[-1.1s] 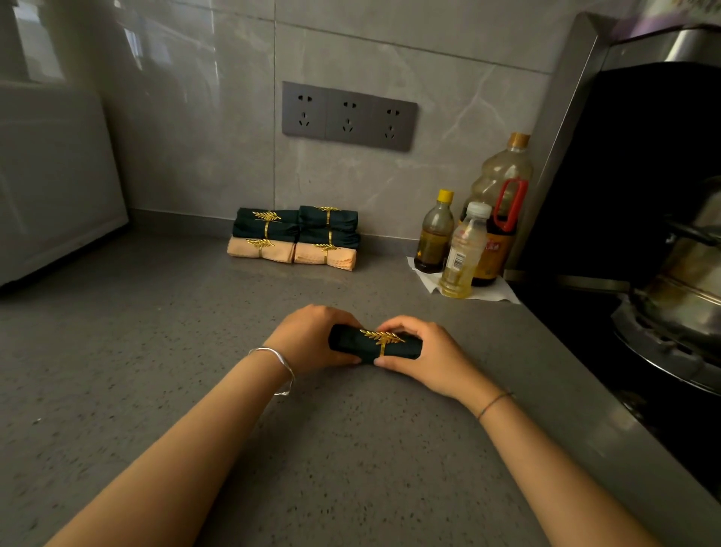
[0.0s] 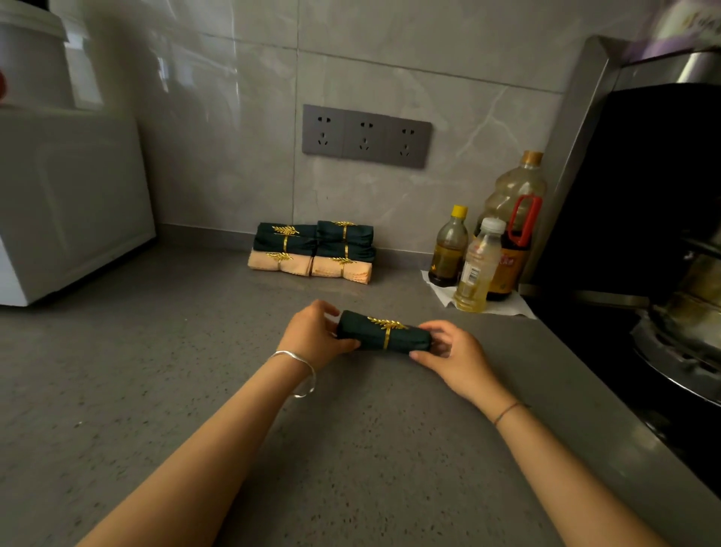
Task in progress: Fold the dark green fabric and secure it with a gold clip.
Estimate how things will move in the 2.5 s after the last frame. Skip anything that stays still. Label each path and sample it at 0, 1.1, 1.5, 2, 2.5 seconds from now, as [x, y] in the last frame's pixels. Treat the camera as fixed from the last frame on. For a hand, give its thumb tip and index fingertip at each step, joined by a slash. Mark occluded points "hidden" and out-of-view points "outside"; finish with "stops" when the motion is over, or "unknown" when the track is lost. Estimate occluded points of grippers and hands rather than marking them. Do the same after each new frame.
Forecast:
rolled dark green napkin with gold leaf clip: [385, 334] [307, 264] [309, 265] [283, 204] [287, 224]
left hand: [352, 339]/[340, 307] [285, 272]/[293, 249] [289, 274]/[295, 249] [262, 210]/[252, 196] [274, 235]/[266, 216]
right hand: [410, 356]/[414, 329] [308, 275]/[309, 252] [310, 274]/[312, 248] [301, 212]/[307, 197] [302, 224]/[306, 215]

